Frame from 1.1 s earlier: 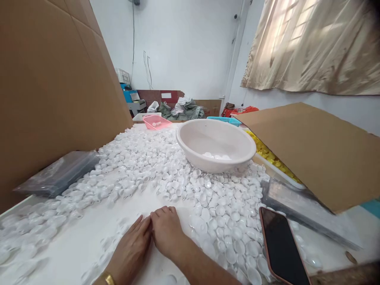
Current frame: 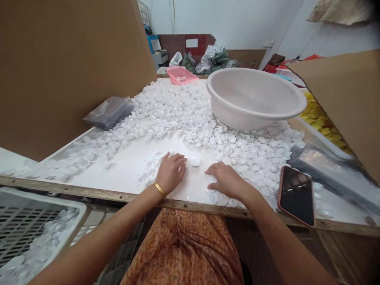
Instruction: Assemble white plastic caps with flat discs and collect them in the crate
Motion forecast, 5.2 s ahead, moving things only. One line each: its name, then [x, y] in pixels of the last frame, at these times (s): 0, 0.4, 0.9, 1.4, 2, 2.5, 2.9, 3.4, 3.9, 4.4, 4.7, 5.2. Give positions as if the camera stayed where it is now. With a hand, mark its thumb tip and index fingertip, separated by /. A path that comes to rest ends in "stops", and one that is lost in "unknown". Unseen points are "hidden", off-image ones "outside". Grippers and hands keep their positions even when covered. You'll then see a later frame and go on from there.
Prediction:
white round plastic cap: hidden [189, 165] [169, 150] [168, 152] [168, 153] [177, 156] [177, 156] hidden hidden hidden hidden hidden
white round plastic cap: hidden hidden hidden hidden hidden hidden [203, 187] [167, 155] [169, 160] [170, 165] hidden hidden
left hand: [188, 168]/[191, 165] [186, 163]/[190, 164] [166, 151]/[170, 150] [167, 152]/[170, 154] [166, 158]/[172, 156] [188, 177]/[192, 172] [199, 192]/[197, 195] [164, 153]/[165, 157] [165, 160]/[166, 160] [167, 170]/[169, 171] [167, 170]/[167, 172] [173, 170]/[178, 165]
right hand: [208, 183]/[204, 174] [191, 164]/[192, 166] [173, 154]/[168, 151] [170, 156]/[166, 155] [171, 156]/[168, 156] [209, 189]/[204, 181] [210, 185]/[206, 187] [168, 153]/[171, 157] [173, 161]/[171, 159] [175, 171]/[169, 168] [176, 173]/[169, 171] [197, 165]/[189, 159]

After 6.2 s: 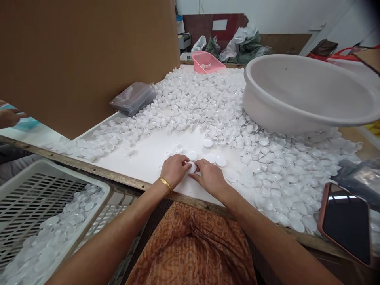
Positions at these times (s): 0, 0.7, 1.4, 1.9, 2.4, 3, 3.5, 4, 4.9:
large white plastic basin: [311, 93] [311, 93] [307, 89] [260, 84] [226, 79] stops
white round plastic cap: [191, 167] [190, 168] [197, 170] [198, 172] [198, 173] [207, 171] [206, 173] [209, 167] hidden
left hand: [190, 165]/[190, 164] [186, 170]/[192, 172] [194, 177]/[198, 169] [193, 177]/[199, 170] [193, 178]/[200, 170] [203, 173]/[205, 173] [202, 179]/[209, 173] [207, 174]/[212, 171] [208, 152]/[210, 143]
right hand: [191, 173]/[194, 169] [195, 178]/[190, 168] [339, 118]/[320, 122] unknown

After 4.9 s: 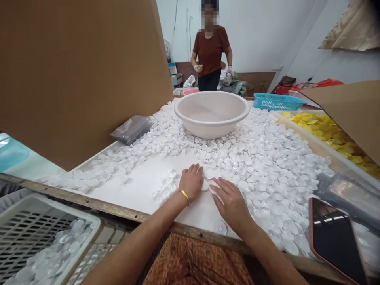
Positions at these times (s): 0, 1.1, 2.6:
left hand: [198, 175]/[200, 165] [197, 197]/[205, 184] [205, 185]/[203, 168]
right hand: [215, 193]/[208, 184] [196, 132]/[198, 120] [223, 169]/[221, 166]

